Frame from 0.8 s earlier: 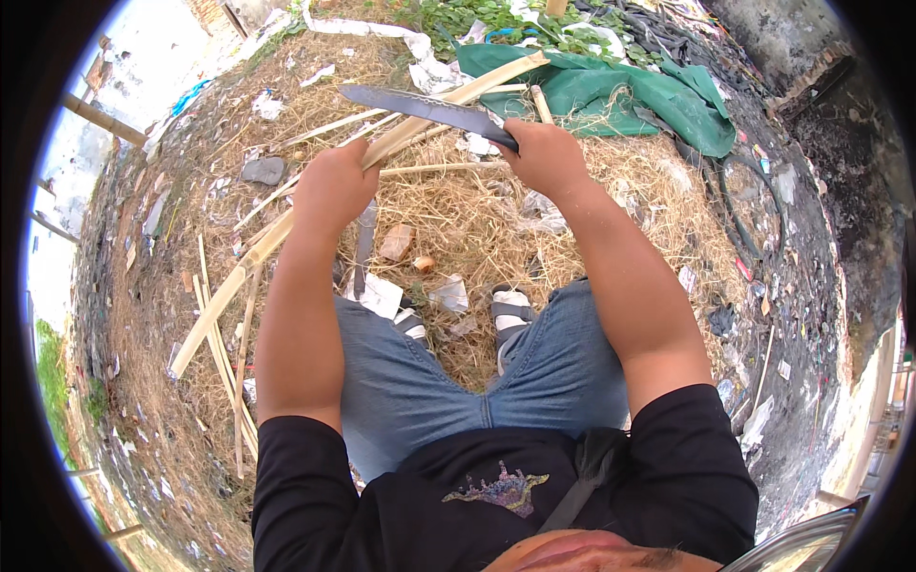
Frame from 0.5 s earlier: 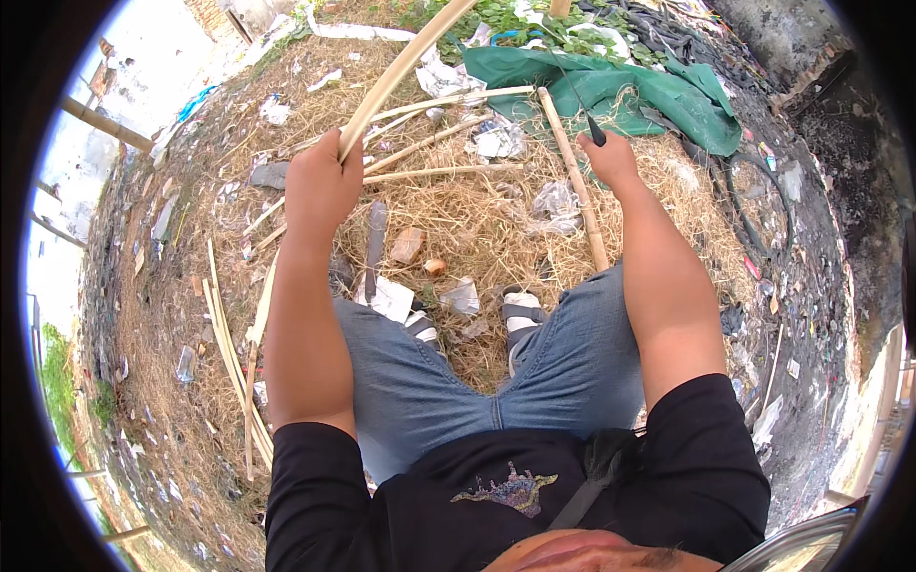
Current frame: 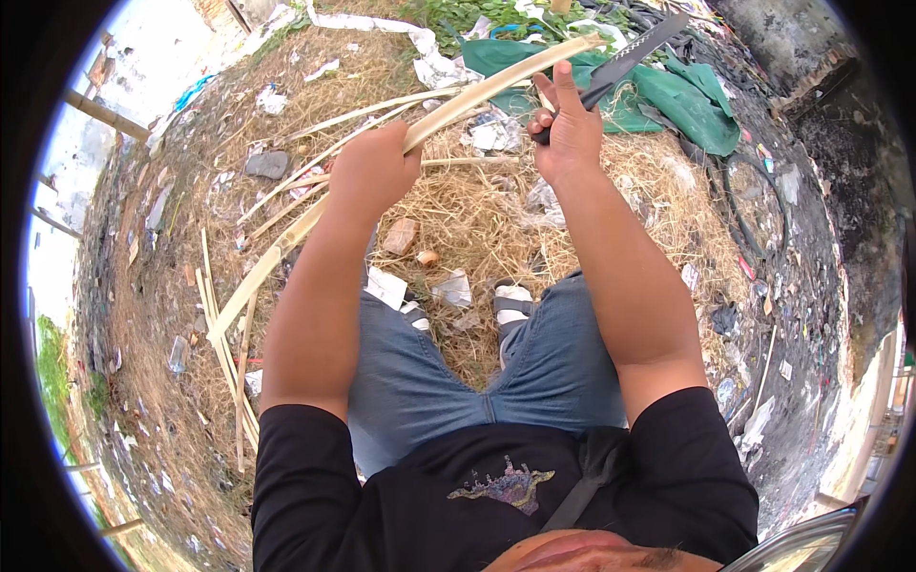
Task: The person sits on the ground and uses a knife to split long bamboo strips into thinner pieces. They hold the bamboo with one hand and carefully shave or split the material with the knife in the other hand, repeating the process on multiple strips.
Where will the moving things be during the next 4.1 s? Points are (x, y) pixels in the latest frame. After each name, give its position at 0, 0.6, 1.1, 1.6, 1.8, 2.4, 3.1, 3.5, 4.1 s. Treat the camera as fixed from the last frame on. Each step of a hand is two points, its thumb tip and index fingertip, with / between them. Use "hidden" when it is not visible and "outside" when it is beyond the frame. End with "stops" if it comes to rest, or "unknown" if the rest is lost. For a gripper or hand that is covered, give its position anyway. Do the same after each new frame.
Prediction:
long knife with black handle: (613, 71) (729, 145) (719, 154) (458, 73) (444, 75) (494, 56) (515, 37) (486, 64) (450, 80)
long split bamboo strip: (411, 137) (488, 133) (466, 130) (440, 100) (442, 89) (437, 81) (459, 55) (444, 66) (440, 68)
left hand: (415, 147)/(400, 148) (362, 187)/(346, 120) (346, 160)/(331, 159) (354, 154)/(338, 158) (350, 151)/(334, 156) (327, 144)/(315, 144) (321, 140)/(310, 145) (326, 138)/(315, 142) (332, 143)/(320, 150)
right hand: (566, 65)/(564, 87) (701, 107)/(693, 104) (717, 130)/(696, 138) (505, 126)/(533, 130) (503, 123)/(523, 122) (522, 118)/(533, 121) (541, 111)/(551, 111) (533, 118)/(541, 117) (510, 126)/(532, 127)

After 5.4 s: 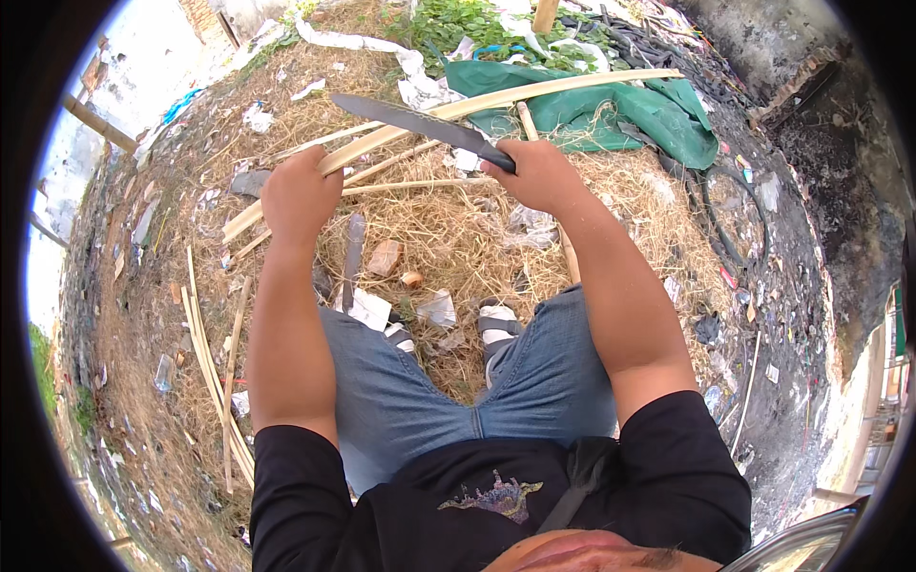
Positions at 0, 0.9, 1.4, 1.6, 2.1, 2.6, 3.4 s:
long knife with black handle: (426, 126) (489, 85) (400, 133) (519, 77) (560, 55) (522, 57) (505, 55)
long split bamboo strip: (437, 114) (397, 85) (407, 115) (407, 106) (408, 91) (407, 93) (407, 81)
left hand: (331, 168)/(320, 168) (306, 167)/(295, 173) (312, 172)/(301, 174) (308, 169)/(299, 169) (300, 162)/(289, 164) (287, 156)/(281, 153) (296, 159)/(287, 158)
right hand: (493, 159)/(512, 158) (509, 131)/(528, 137) (470, 157)/(492, 155) (514, 128)/(532, 136) (545, 113)/(556, 125) (521, 126)/(542, 135) (523, 121)/(540, 132)

